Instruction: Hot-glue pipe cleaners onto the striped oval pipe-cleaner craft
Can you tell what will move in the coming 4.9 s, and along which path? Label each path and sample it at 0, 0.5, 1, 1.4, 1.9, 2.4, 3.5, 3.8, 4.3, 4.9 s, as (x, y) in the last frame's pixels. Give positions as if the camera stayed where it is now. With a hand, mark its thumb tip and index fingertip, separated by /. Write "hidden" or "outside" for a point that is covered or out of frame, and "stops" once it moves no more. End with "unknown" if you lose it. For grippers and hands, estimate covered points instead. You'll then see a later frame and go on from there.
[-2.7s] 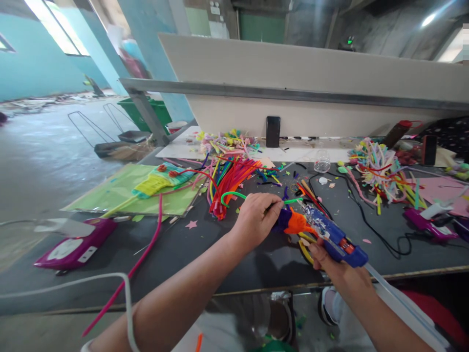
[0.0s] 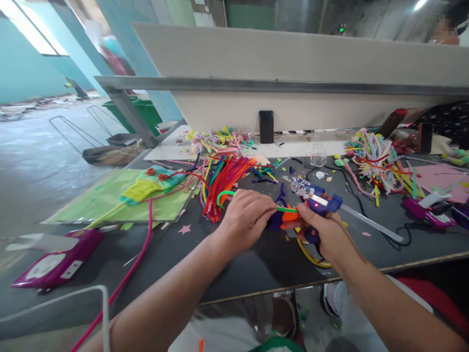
blue hot glue gun: (317, 199) (317, 201) (317, 203) (318, 203) (316, 202) (314, 203) (356, 231) (360, 212) (322, 198) (325, 199)
green pipe cleaner: (251, 200) (251, 202) (251, 202) (253, 202) (252, 202) (250, 204) (264, 202) (263, 201) (261, 200) (272, 201)
left hand: (273, 210)/(278, 211) (276, 214)/(278, 214) (278, 216)/(282, 214) (278, 221)/(287, 220) (280, 220)/(288, 219) (282, 222)/(291, 219) (266, 207)/(270, 207) (265, 206)/(268, 208) (267, 205)/(272, 203) (273, 204)/(284, 196)
right hand: (297, 205)/(296, 209) (294, 207)/(296, 211) (294, 210)/(296, 212) (297, 208)/(297, 210) (296, 209)/(298, 211) (292, 210)/(294, 212) (322, 226)/(318, 221) (326, 213)/(322, 205) (300, 204)/(300, 202) (305, 207)/(305, 206)

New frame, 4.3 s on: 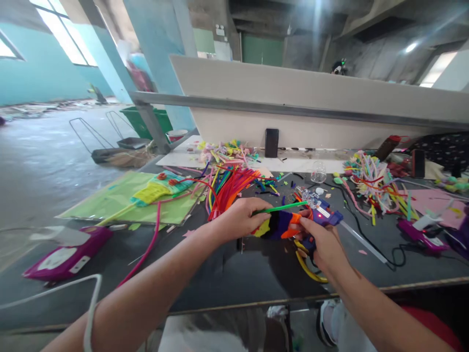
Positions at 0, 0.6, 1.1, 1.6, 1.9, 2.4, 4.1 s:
blue hot glue gun: (321, 212) (323, 213) (326, 218) (324, 221) (324, 223) (324, 225) hidden
striped oval pipe-cleaner craft: (277, 225) (281, 228) (282, 231) (285, 235) (290, 235) (291, 237) (283, 235)
green pipe cleaner: (265, 210) (276, 212) (272, 220) (268, 220) (267, 221) (266, 222) (263, 222)
left hand: (271, 215)/(275, 214) (277, 214)/(286, 208) (273, 223)/(283, 221) (280, 228)/(292, 221) (286, 235)/(298, 232) (287, 235)/(296, 235) (276, 232)/(290, 230)
right hand: (300, 217)/(301, 215) (306, 219)/(305, 219) (306, 221)/(306, 222) (298, 226)/(300, 228) (300, 228)/(299, 229) (300, 229)/(299, 231) unknown

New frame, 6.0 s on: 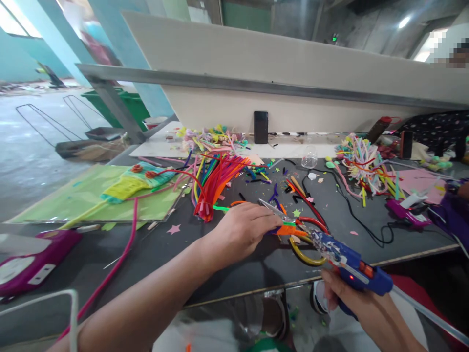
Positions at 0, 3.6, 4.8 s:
striped oval pipe-cleaner craft: (278, 230) (258, 236) (258, 234)
green pipe cleaner: (253, 216) (235, 245) (238, 244)
left hand: (267, 227)/(282, 224) (261, 270)/(272, 263) (260, 268)/(272, 261)

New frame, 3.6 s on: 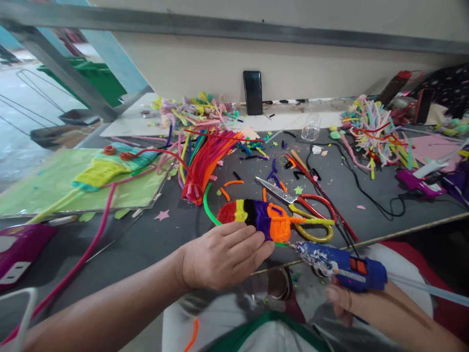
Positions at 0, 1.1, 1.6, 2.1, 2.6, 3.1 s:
blue hot glue gun: (341, 267) (349, 264) (353, 243) (342, 201) (332, 206) (332, 205)
striped oval pipe-cleaner craft: (255, 219) (256, 217) (265, 206) (266, 193) stops
green pipe cleaner: (229, 231) (231, 229) (243, 208) (246, 179) stops
left hand: (260, 257)/(273, 247) (259, 255)/(273, 245) (253, 225)/(270, 217) (264, 186)/(274, 182) stops
right hand: (330, 287)/(342, 310) (325, 278)/(338, 303) (327, 261)/(330, 264) (322, 215)/(325, 218) (318, 218)/(315, 219) (319, 216)/(326, 224)

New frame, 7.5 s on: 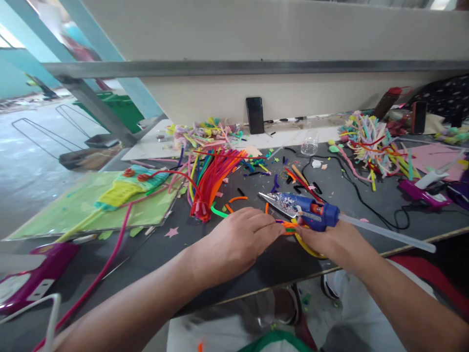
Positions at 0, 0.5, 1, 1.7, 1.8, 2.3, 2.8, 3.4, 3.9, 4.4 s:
blue hot glue gun: (311, 210) (338, 220) (345, 240) (336, 236) (335, 236) (340, 238) (339, 237) (336, 233) (335, 233) hidden
striped oval pipe-cleaner craft: (281, 227) (275, 216) (272, 215) (273, 217) stops
green pipe cleaner: (249, 223) (241, 214) stops
left hand: (272, 238)/(284, 233) (258, 223)/(274, 216) stops
right hand: (300, 223)/(301, 223) (312, 226)/(315, 227) (322, 245)/(330, 254) (316, 245)/(317, 242) (316, 245)/(315, 240) (319, 245)/(322, 249) (318, 247)/(322, 248) (318, 244)/(321, 249) (317, 244)/(324, 252) unknown

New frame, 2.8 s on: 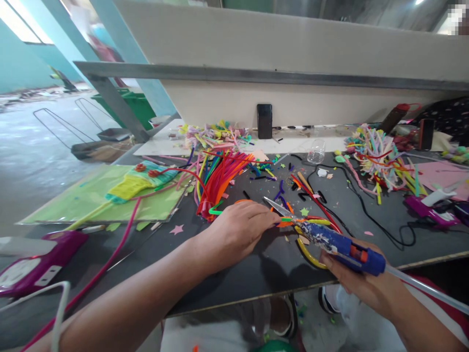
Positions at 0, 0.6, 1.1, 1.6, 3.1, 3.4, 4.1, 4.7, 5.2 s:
blue hot glue gun: (344, 248) (341, 244) (341, 244) hidden (347, 237) (336, 228) (310, 206) (304, 209) (304, 208)
striped oval pipe-cleaner craft: (281, 222) (281, 224) (281, 224) (282, 224) (279, 224) (282, 228) (289, 238) (287, 238) (277, 232)
green pipe cleaner: (248, 216) (249, 218) (249, 218) (249, 218) (248, 216) (253, 219) (261, 222) stops
left hand: (264, 226)/(279, 222) (265, 227)/(280, 224) (267, 228)/(280, 224) (265, 228)/(279, 224) (262, 226)/(278, 225) (266, 229)/(282, 228) (278, 236)/(293, 235) (275, 233)/(284, 233) (274, 234)/(279, 221)

